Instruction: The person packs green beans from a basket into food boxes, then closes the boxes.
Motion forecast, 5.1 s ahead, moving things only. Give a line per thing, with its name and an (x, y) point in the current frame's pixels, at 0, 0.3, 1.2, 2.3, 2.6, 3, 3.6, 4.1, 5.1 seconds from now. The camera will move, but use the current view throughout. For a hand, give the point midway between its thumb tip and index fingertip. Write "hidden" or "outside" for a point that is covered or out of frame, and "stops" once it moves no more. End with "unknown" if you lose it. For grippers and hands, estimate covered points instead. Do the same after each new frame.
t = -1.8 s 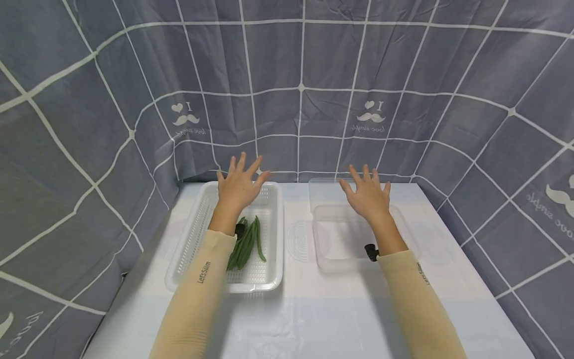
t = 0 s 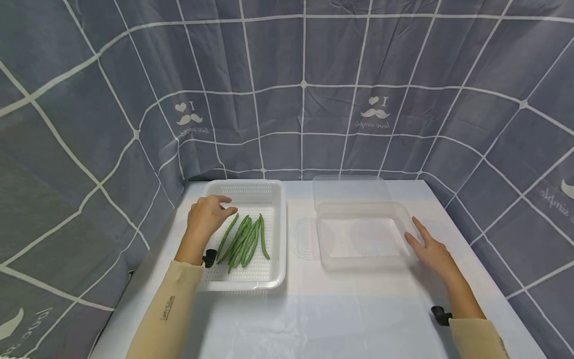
green bean: (226, 234) (226, 234) (226, 234) (228, 232) (229, 232) (230, 226) (264, 204) (300, 200) (340, 221)
left hand: (230, 205) (231, 206) (229, 216) (224, 230) (225, 232) (226, 225) (261, 202) (298, 195) (340, 221)

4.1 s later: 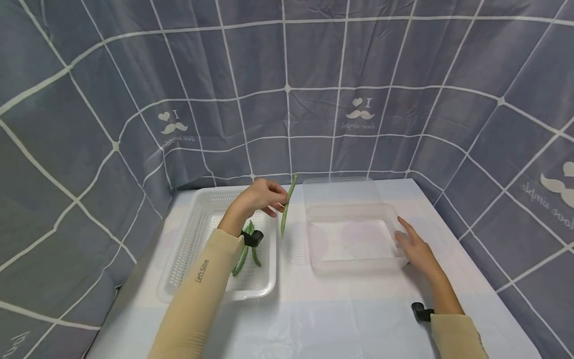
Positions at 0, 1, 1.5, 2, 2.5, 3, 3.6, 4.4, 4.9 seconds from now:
green bean: (287, 204) (330, 223) (339, 233) (342, 240) stops
left hand: (285, 199) (329, 223) (339, 231) (340, 237) (340, 240) (345, 226) (280, 197) (224, 225) (221, 240)

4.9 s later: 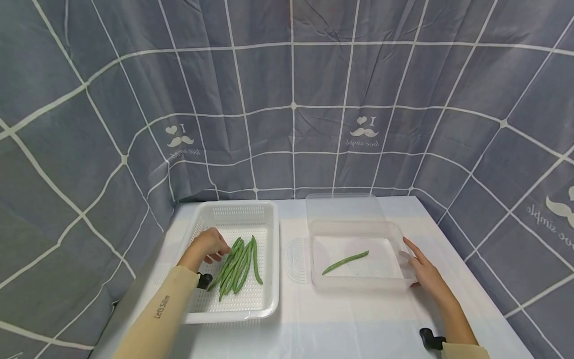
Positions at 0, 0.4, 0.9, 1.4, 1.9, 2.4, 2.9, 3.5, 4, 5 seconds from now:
green bean: (226, 266) (226, 266) (227, 265) (225, 259) (232, 244) (264, 225) (309, 224) (341, 236) (350, 249) (363, 269)
left hand: (224, 253) (224, 260) (225, 260) (224, 255) (236, 232) (267, 217) (311, 219) (345, 231) (357, 244) (351, 252)

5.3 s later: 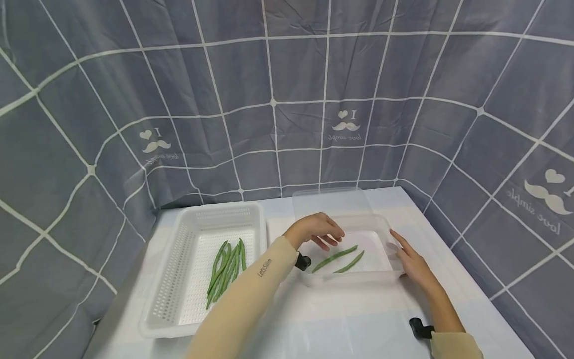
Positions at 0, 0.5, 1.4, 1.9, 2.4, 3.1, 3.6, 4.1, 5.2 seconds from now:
green bean: (216, 262) (216, 262) (216, 262) (216, 262) (216, 262) (220, 260) (218, 247) (250, 229) (334, 235)
left hand: (339, 237) (286, 226) (219, 243) (210, 253) (213, 259) (217, 259) (219, 239) (251, 217) (338, 228)

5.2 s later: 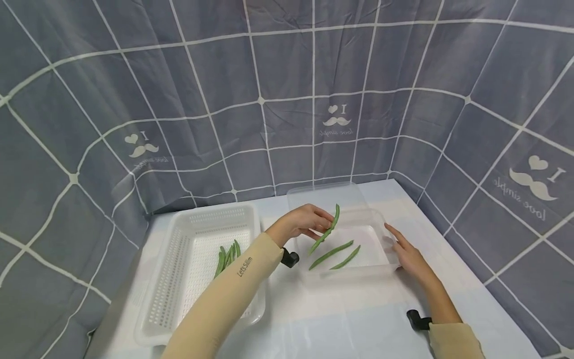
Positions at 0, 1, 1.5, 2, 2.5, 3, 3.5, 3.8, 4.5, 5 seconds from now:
green bean: (328, 231) (341, 246) (344, 252) stops
left hand: (331, 224) (345, 242) (344, 247) (347, 245) (332, 224) (272, 222) (232, 235) (218, 247) (217, 268) (213, 267)

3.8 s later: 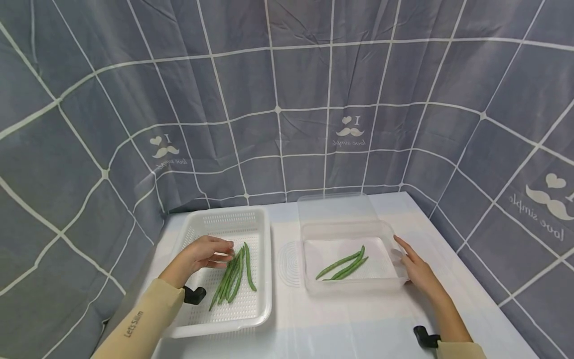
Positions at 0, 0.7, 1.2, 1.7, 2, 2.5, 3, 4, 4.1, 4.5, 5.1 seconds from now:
green bean: (228, 272) (228, 272) (227, 271) (224, 262) (222, 249) (257, 225) (305, 225) (345, 254) (345, 255) (345, 258) (349, 262)
left hand: (229, 248) (228, 268) (224, 267) (221, 258) (222, 244) (255, 221) (302, 218) (349, 247) (349, 249) (347, 253) (348, 245)

